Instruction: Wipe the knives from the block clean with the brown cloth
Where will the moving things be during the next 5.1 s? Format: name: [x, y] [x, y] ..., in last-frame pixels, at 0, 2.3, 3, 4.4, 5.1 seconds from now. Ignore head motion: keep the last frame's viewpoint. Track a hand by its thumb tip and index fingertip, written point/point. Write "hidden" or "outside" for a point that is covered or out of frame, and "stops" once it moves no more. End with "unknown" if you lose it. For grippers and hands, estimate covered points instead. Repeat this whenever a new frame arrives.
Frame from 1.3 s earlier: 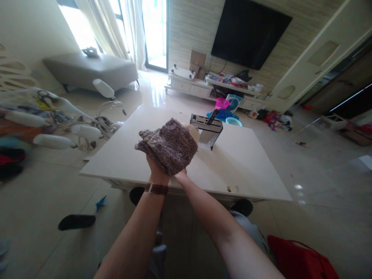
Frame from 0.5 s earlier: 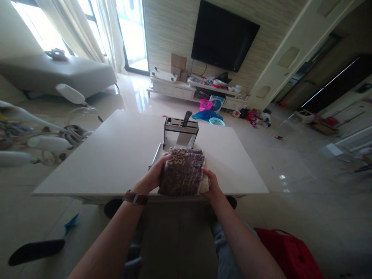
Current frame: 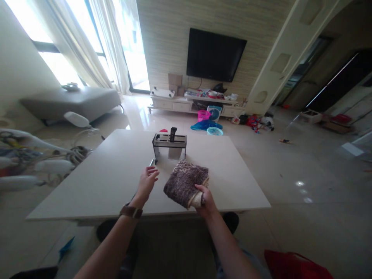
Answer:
brown patterned cloth: [186, 184] [204, 171] hidden [199, 179] [212, 175]
black-handled steel cleaver: [173, 150] [187, 161] [192, 163] [192, 166] [192, 173]
left hand: [160, 171]/[156, 168] [187, 196]/[187, 188] [183, 197]/[186, 192] [184, 199]/[182, 202] [180, 202]/[174, 206]
right hand: [194, 185]/[192, 179] [203, 173]/[202, 168] unknown

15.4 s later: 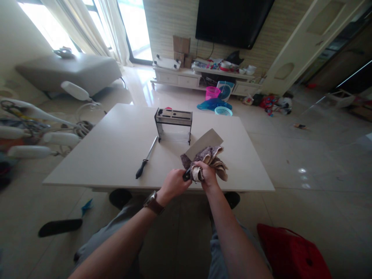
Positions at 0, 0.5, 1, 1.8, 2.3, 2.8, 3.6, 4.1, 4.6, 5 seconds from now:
brown patterned cloth: [207, 161] [207, 161] [206, 161] [206, 161] [206, 161] [207, 162] [208, 162] [211, 165] [203, 158] [197, 153]
black-handled steel cleaver: [199, 147] [200, 147] [199, 147] [199, 147] [199, 147] [199, 149] [186, 161] [190, 162] [196, 153] [189, 144]
left hand: [189, 179]/[187, 183] [189, 180]/[187, 183] [189, 179]/[187, 183] [189, 180]/[187, 183] [189, 180]/[187, 184] [186, 183]/[185, 185] [170, 187]/[166, 189] [179, 189]/[173, 190] [186, 181]/[184, 184] [183, 171]/[180, 175]

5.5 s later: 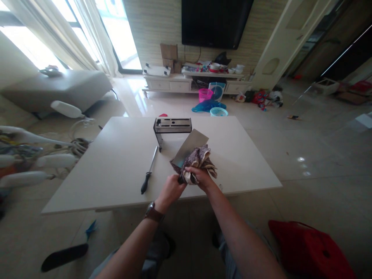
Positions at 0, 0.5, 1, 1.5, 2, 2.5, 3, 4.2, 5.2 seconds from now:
left hand: [186, 181]/[183, 186] [182, 180]/[184, 181] [184, 179]/[182, 183] [186, 180]/[185, 183] [186, 181]/[185, 184] [187, 179]/[186, 181] [188, 179]/[188, 183] stops

